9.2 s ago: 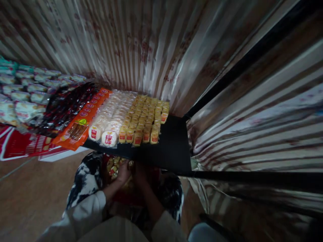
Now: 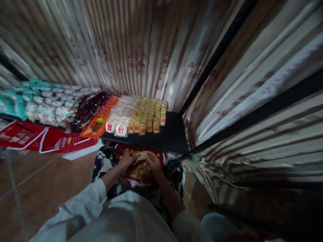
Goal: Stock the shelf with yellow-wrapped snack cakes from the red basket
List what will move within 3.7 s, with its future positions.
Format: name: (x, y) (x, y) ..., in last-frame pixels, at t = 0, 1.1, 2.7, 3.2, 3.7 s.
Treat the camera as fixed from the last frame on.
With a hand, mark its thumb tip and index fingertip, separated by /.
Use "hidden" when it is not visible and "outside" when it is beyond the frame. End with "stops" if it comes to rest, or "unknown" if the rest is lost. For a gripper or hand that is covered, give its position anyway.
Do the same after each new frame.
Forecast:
yellow-wrapped snack cake: (142, 155) (158, 146) (164, 123) stops
left hand: (139, 155)/(139, 156) (155, 150)/(154, 145) (167, 132)/(167, 126) (160, 139)/(164, 133) (159, 138)/(161, 132)
right hand: (145, 155)/(145, 153) (166, 143)/(164, 141) (164, 126)/(165, 121) stops

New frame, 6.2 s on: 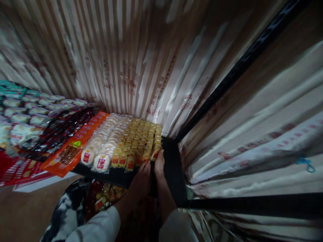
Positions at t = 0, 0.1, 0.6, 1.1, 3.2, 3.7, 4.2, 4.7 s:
yellow-wrapped snack cake: hidden hidden hidden hidden (116, 195) (126, 206) (146, 191) (156, 161)
left hand: (148, 177)/(152, 166) (148, 177)/(152, 165) (148, 177)/(153, 166) (148, 179)/(152, 169) (109, 194)/(111, 198) (124, 207)/(122, 208) (144, 193)/(144, 182) (154, 179)/(157, 169)
right hand: (162, 151)/(159, 144) (159, 149)/(157, 144) (157, 148)/(158, 142) (165, 156)/(164, 150) (121, 200)/(122, 192) (133, 208)/(130, 203) (148, 196)/(148, 185) (157, 164)/(159, 159)

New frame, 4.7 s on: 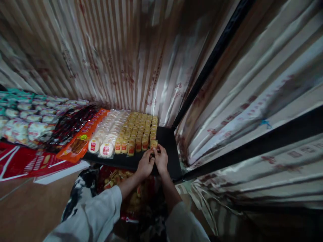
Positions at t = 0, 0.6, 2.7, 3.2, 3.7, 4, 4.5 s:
yellow-wrapped snack cake: hidden hidden hidden (126, 187) (138, 175) (139, 166) (139, 150)
left hand: (152, 159)/(155, 151) (151, 157)/(154, 149) (107, 188)/(111, 181) (122, 190)/(129, 185) (134, 177)/(135, 173) (135, 168)/(137, 163) (134, 163)/(138, 155)
right hand: (155, 148)/(156, 145) (154, 148)/(154, 143) (119, 193)/(115, 191) (128, 191)/(124, 186) unknown

